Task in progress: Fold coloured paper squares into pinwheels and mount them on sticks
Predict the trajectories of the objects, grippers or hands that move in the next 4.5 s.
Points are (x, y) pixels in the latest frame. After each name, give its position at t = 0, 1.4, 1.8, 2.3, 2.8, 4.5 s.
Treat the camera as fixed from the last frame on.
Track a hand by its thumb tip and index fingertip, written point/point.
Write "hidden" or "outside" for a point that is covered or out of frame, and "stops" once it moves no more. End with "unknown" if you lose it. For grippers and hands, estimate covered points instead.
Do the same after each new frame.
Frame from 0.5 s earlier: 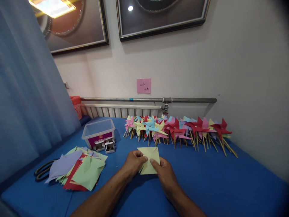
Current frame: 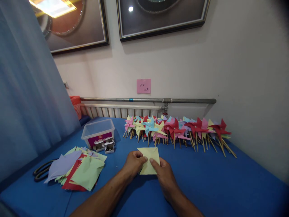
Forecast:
right hand: (149, 157)/(147, 156) (148, 157)/(151, 155) (149, 156)/(152, 155) (149, 156)/(151, 156) (147, 159)/(146, 150) unknown

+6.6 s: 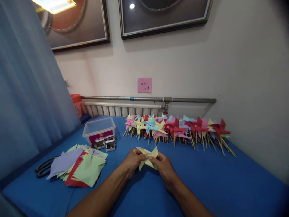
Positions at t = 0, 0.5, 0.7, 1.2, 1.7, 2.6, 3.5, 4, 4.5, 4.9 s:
left hand: (151, 156)/(146, 159) (150, 157)/(146, 158) (149, 157)/(146, 157) (109, 145)/(111, 146) (109, 148)/(111, 149) (124, 149)/(125, 151) (123, 153)/(126, 155) (131, 152)/(129, 152) (129, 151)/(130, 152) (131, 152)/(132, 153)

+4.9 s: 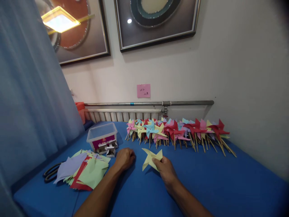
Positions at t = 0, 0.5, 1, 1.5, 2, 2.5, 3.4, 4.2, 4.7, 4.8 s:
left hand: (133, 156)/(134, 157) (133, 157)/(136, 158) (132, 157)/(134, 160) (143, 157)/(144, 158) (149, 160)/(150, 161) (149, 159)/(148, 160) stops

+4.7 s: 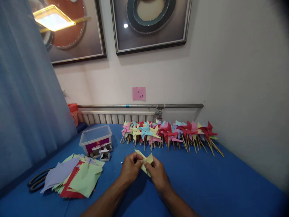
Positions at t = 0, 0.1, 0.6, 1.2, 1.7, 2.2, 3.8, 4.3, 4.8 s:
wooden stick: hidden hidden hidden hidden hidden hidden hidden (100, 120) (133, 147)
left hand: (142, 161)/(142, 162) (143, 161)/(142, 161) (143, 157)/(140, 161) (145, 163)/(146, 163) (129, 150)/(128, 151) (100, 141)/(102, 141) unknown

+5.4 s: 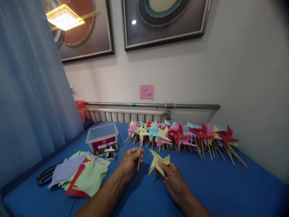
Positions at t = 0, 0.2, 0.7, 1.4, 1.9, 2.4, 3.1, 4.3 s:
wooden stick: (140, 157) (141, 156) (148, 155) (151, 169) (152, 169) (152, 169) (152, 170) (154, 171)
left hand: (143, 150)/(144, 151) (144, 152)/(145, 153) (150, 160)/(146, 160) (153, 169)/(150, 170) (153, 170)/(151, 170) (153, 170)/(150, 170) (155, 169)/(151, 171) (157, 172)/(154, 175)
right hand: (158, 160)/(157, 159) (158, 160)/(158, 159) (162, 158)/(164, 159) (160, 158)/(160, 158) (159, 159)/(161, 159) stops

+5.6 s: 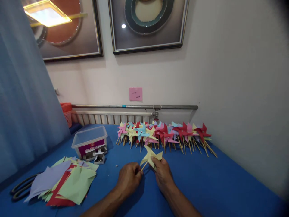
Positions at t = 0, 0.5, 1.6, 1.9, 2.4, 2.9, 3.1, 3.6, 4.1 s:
pale yellow paper pinwheel: (151, 157) (149, 154) (126, 130) (129, 132) stops
wooden stick: (144, 167) (141, 164) (122, 140) (125, 141) (126, 141) hidden hidden hidden hidden
silver thumbtack: hidden (149, 154) (126, 130) (129, 132) (129, 132) hidden hidden hidden hidden
left hand: (140, 172)/(140, 174) (136, 169)/(137, 171) (124, 143)/(125, 143) (124, 143)/(125, 144) (124, 142)/(125, 144) (116, 149)/(118, 150) (92, 146)/(94, 146) (109, 152)/(110, 153) (78, 165)/(75, 162)
right hand: (150, 155)/(151, 152) (151, 152)/(151, 154) (140, 161)/(141, 165) stops

